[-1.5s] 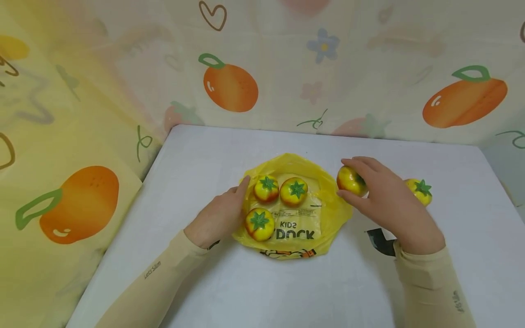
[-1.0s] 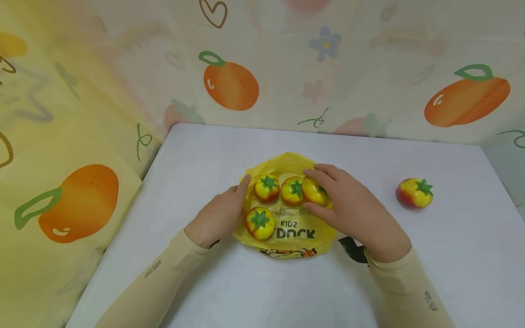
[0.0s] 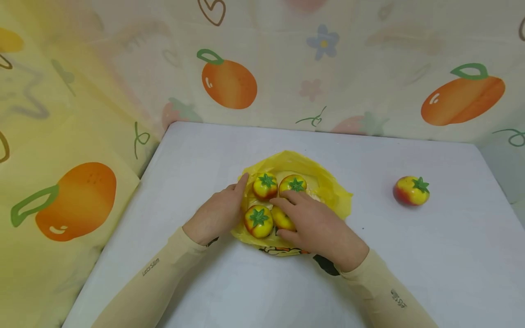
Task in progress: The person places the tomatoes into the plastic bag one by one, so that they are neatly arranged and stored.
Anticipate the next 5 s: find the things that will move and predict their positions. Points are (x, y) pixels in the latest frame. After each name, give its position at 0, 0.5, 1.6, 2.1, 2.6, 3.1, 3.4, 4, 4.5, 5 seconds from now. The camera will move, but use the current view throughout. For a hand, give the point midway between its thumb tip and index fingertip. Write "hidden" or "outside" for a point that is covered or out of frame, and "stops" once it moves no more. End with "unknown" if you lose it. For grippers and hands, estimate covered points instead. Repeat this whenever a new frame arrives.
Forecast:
right hand: (269, 215) (267, 218) (269, 223) (270, 224) (271, 221) (318, 189) (356, 176) (389, 174) (395, 180) (393, 183)

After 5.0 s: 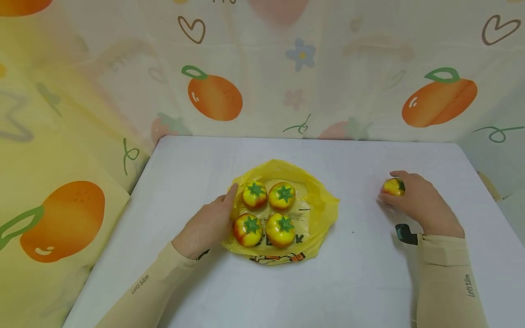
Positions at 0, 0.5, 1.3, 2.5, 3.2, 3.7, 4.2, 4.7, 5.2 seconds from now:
yellow-red tomato with green stem: (395, 190) (394, 190) (392, 189) (389, 187) (365, 183) (327, 181) (299, 198) (297, 203) (299, 205)
right hand: (380, 185) (379, 187) (379, 187) (373, 184) (346, 181) (310, 179) (283, 199) (283, 206) (285, 207)

